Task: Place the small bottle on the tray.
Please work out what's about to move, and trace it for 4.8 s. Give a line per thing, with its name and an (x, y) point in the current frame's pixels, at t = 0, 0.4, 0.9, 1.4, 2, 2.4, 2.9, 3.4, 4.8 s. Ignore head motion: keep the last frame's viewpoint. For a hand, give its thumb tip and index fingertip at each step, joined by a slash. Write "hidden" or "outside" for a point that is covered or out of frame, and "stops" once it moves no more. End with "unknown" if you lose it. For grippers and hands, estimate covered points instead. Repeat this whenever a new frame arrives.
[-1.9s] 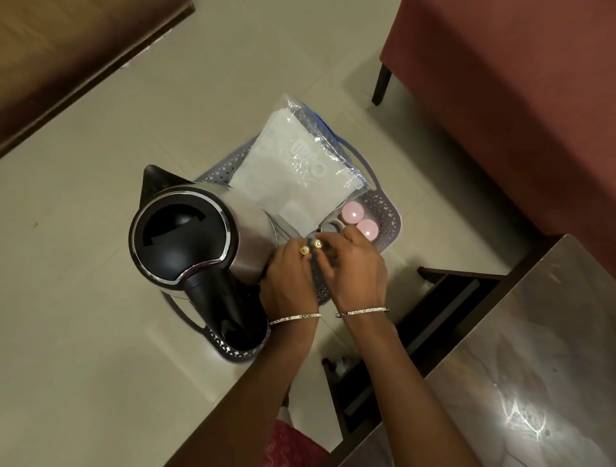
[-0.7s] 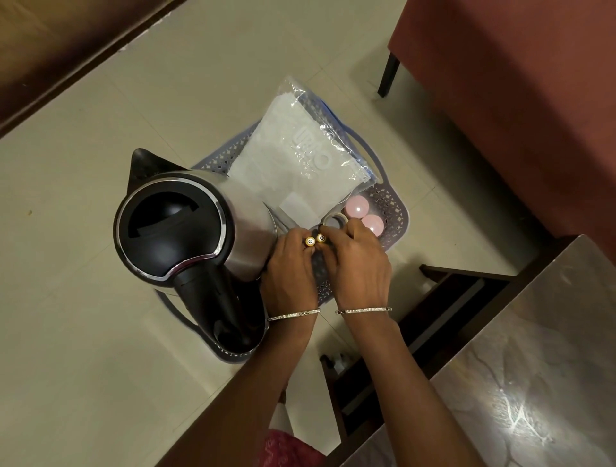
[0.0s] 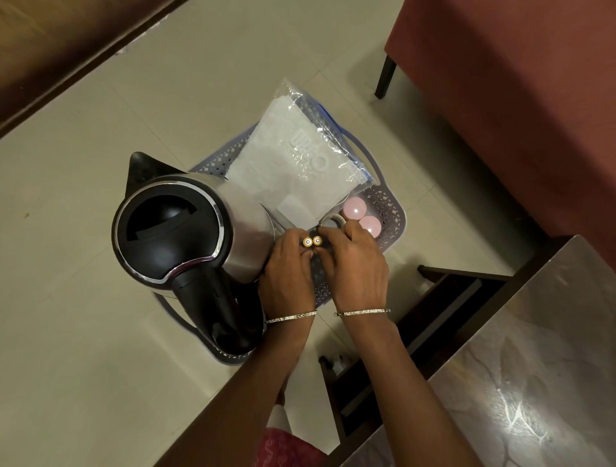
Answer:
left hand: (309, 247)/(306, 239) (309, 249)/(301, 234) (326, 319)/(332, 315) outside outside outside outside outside outside
right hand: (320, 246)/(318, 231) (326, 252)/(324, 226) (370, 321)/(371, 303) outside outside outside outside outside outside

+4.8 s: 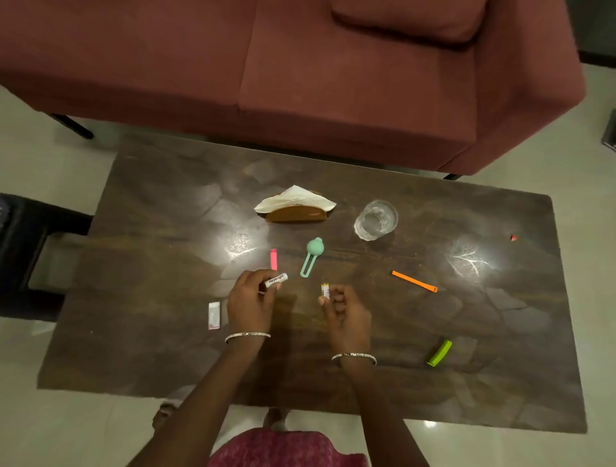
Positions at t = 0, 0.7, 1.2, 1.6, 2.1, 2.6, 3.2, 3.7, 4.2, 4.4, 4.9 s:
small yellow-topped battery: (276, 280) outside outside outside outside outside outside outside outside outside outside
small yellow-topped battery: (325, 291) outside outside outside outside outside outside outside outside outside outside
left hand: (276, 284)/(279, 275) outside outside outside outside outside outside outside outside outside outside
right hand: (322, 298)/(325, 290) outside outside outside outside outside outside outside outside outside outside

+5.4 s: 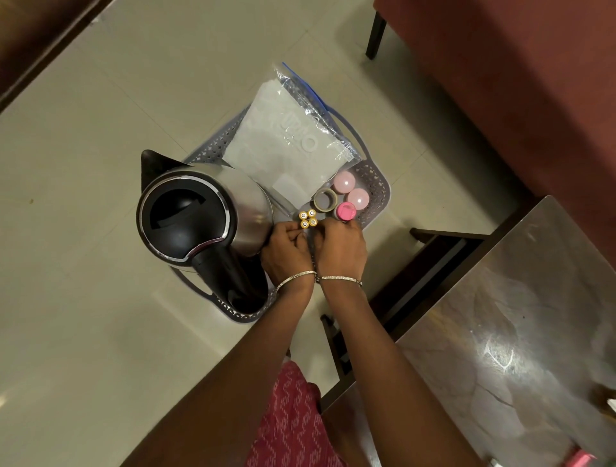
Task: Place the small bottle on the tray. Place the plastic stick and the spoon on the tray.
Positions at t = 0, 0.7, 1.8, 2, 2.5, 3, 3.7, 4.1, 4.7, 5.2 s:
left hand: (300, 233)/(297, 226) (304, 257)/(305, 245) outside outside outside outside outside outside outside outside
right hand: (325, 228)/(323, 229) (342, 258)/(333, 245) outside outside outside outside outside outside outside outside

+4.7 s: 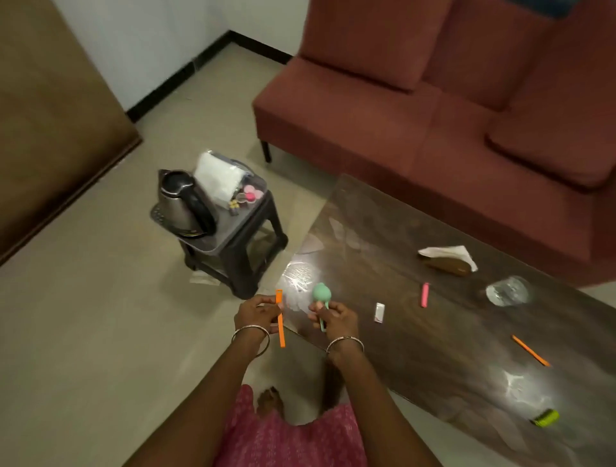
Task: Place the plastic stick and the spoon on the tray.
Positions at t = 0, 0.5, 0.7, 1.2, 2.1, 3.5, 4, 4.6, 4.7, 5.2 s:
orange plastic stick clip: (280, 319) (211, 288) (204, 266) (204, 252) (202, 254) (234, 222) stops
mint green plastic spoon: (321, 299) (251, 260) (248, 238) (225, 219) stops
left hand: (283, 307)/(279, 305) (205, 274)/(205, 274) (199, 250)/(198, 251) (203, 237)/(200, 234) (201, 237)/(199, 238) (202, 246)/(204, 242) (194, 242)/(195, 236) (269, 266)/(273, 264) (291, 277)/(295, 276) (383, 337)/(391, 338)
right hand: (314, 307)/(318, 305) (252, 263)/(251, 260) (237, 246)/(241, 243) (223, 220)/(225, 220) (223, 225)/(228, 227) (238, 210)/(241, 211) (251, 219)/(247, 222) (301, 272)/(298, 270) (319, 286)/(316, 284) (431, 371)/(428, 363)

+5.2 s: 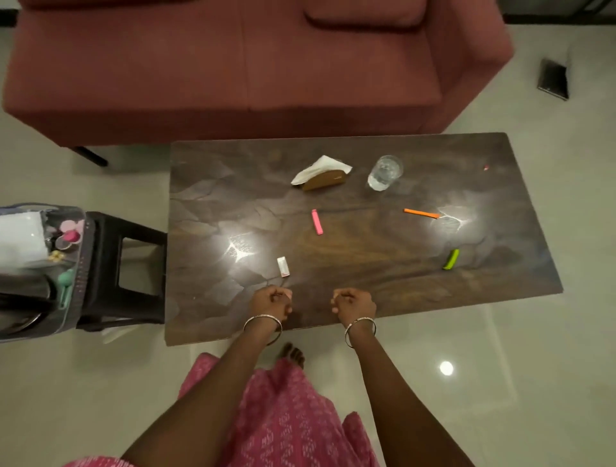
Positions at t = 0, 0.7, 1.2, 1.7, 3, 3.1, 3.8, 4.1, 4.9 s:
pink plastic clip: (317, 221) (317, 221) (321, 219) (333, 217) (127, 347) (99, 345) (21, 325) (39, 310) (64, 305)
orange plastic stick clip: (422, 213) (422, 213) (422, 216) (412, 220) (199, 309) (177, 308) (81, 282) (81, 266) (82, 271)
left hand: (286, 299)/(290, 298) (327, 230)/(329, 231) (328, 222)/(322, 227) (340, 223)/(334, 224) (137, 358)/(134, 363) (107, 355)/(104, 361) (21, 337)/(15, 338) (35, 320)/(30, 321) (50, 314)/(51, 314)
right hand: (340, 302)/(332, 299) (407, 246)/(404, 247) (415, 208)/(410, 218) (407, 221)/(408, 221) (192, 333)/(193, 327) (167, 332)/(168, 327) (57, 296)/(62, 296) (55, 275)/(61, 273) (110, 272)/(107, 273)

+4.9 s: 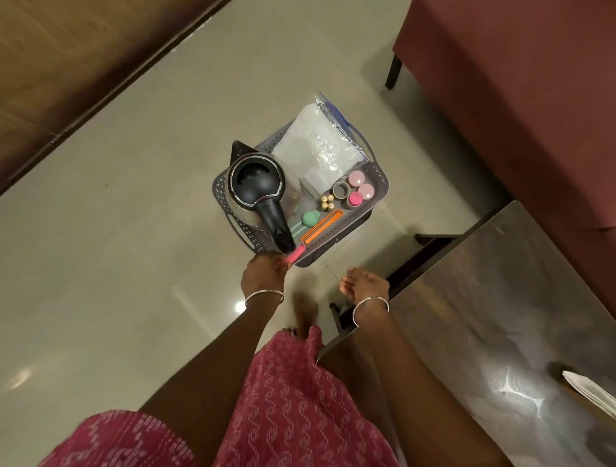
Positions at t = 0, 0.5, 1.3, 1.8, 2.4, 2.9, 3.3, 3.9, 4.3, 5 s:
small white eraser: (460, 422) (460, 422) (460, 422) (460, 422) (461, 420) outside outside outside (398, 460) (238, 379)
lime green plastic clip: outside outside outside outside outside outside outside outside outside (334, 374)
left hand: (286, 262)/(284, 260) (276, 263)/(279, 257) (337, 405)/(337, 402) outside (482, 445)/(458, 428) outside outside outside outside/(399, 466) (239, 407)/(236, 391)
right hand: (348, 271)/(350, 278) (358, 298)/(359, 303) (385, 433)/(386, 436) outside outside outside outside outside outside (322, 394)/(331, 393)

